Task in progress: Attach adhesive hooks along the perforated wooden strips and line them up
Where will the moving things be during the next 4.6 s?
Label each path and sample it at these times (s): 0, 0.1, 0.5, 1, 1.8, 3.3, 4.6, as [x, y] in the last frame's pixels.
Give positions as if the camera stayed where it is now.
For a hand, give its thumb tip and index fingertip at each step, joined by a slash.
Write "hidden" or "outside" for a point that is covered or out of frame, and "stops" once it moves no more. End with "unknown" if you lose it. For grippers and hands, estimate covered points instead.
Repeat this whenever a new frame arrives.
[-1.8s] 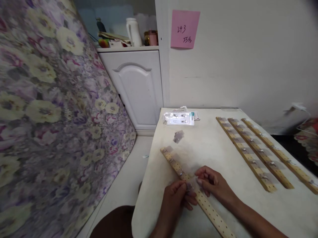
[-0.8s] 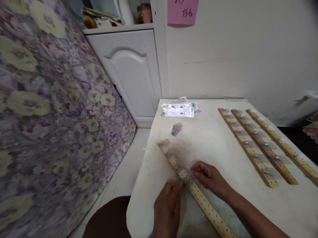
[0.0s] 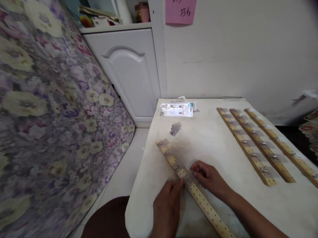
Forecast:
clear adhesive hook: [188, 178] [188, 178] [188, 178] [188, 178] [187, 176] [183, 171] [183, 171]
clear adhesive hook: hidden hidden hidden hidden hidden [175, 134] [182, 129]
right hand: [194, 173]/[193, 174] [194, 173]/[193, 174] [194, 174]/[193, 174] [193, 173]/[193, 174] [195, 173]/[193, 171] [192, 138]/[192, 144] [186, 131]/[185, 128]

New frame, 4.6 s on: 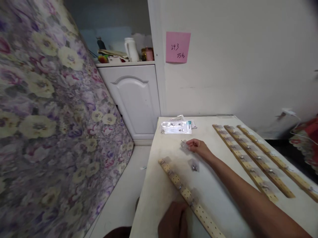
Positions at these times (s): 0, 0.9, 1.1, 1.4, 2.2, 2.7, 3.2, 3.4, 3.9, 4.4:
perforated wooden strip: [192, 202] [213, 224] [216, 228] [216, 229] [213, 225] stops
clear adhesive hook: [185, 146] [239, 222] outside outside [219, 220] [216, 221] stops
right hand: [189, 148]/[188, 145] [243, 220]/[241, 219] [241, 237]/[238, 237] outside [219, 214]/[215, 207] [217, 213]/[214, 208] [218, 214]/[214, 209] [218, 214]/[215, 210] [218, 214]/[215, 210] [219, 209]/[215, 204]

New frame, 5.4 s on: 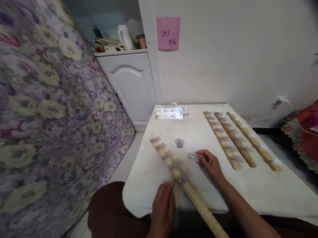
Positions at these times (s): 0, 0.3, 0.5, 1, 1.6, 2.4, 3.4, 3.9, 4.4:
perforated wooden strip: [181, 181] [181, 181] [181, 181] [181, 181] [181, 181] [181, 181] [182, 182] [179, 178] [171, 161]
clear adhesive hook: [193, 157] [199, 177] [198, 190] [196, 194] [195, 194] [195, 195] [179, 169] stops
left hand: [171, 196]/[176, 185] [177, 209]/[185, 199] [178, 212]/[187, 199] [180, 215]/[190, 198] [181, 214]/[191, 196] [185, 209]/[192, 196] [180, 208]/[187, 196] [180, 205]/[184, 196] [178, 207]/[182, 196]
right hand: [198, 154]/[197, 155] [202, 171]/[199, 169] [200, 183]/[199, 181] [198, 185]/[198, 186] [198, 185]/[197, 186] [198, 186]/[197, 187] [206, 206]/[209, 201] [207, 215]/[204, 208] [195, 193]/[194, 190]

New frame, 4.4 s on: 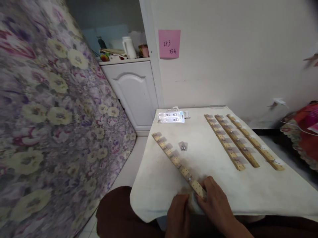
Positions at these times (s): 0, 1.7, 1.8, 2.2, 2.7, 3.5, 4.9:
clear adhesive hook: [183, 146] [197, 150] [200, 157] [198, 179] [195, 182] stops
right hand: [202, 194]/[202, 191] [202, 147]/[199, 144] [203, 153]/[199, 150] [200, 179]/[197, 173] [200, 180]/[197, 173] [201, 181]/[198, 175] [200, 181]/[198, 176]

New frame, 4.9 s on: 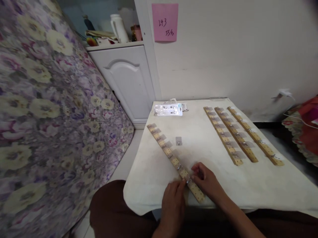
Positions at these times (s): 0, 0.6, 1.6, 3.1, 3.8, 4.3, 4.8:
clear adhesive hook: [179, 141] [179, 141] [196, 156] [204, 195] [202, 196] [202, 205] [202, 205]
left hand: [178, 194]/[186, 181] [178, 195]/[183, 182] [178, 195]/[183, 185] [189, 204]/[197, 194] [190, 202]/[197, 195] [189, 203]/[196, 194] [186, 203]/[194, 196]
right hand: [194, 177]/[193, 171] [192, 151]/[192, 152] [201, 153]/[198, 151] [203, 187]/[201, 183] [202, 189]/[200, 183] [212, 194]/[212, 190] [202, 202]/[207, 198]

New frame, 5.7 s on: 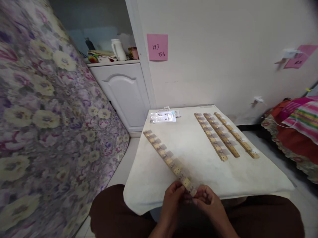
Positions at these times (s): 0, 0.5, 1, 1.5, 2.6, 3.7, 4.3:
perforated wooden strip: [166, 158] [166, 159] [165, 159] [171, 157] [196, 138] stops
left hand: [186, 186]/[187, 186] [186, 186]/[186, 185] [185, 187]/[186, 187] [192, 189]/[192, 186] [203, 157]/[204, 158] [204, 160]/[204, 158] [203, 161]/[204, 158]
right hand: [193, 198]/[198, 195] [192, 191]/[191, 192] [189, 193]/[187, 191] [197, 197]/[193, 193] [204, 160]/[205, 163] [217, 169]/[213, 167] [217, 170]/[213, 167]

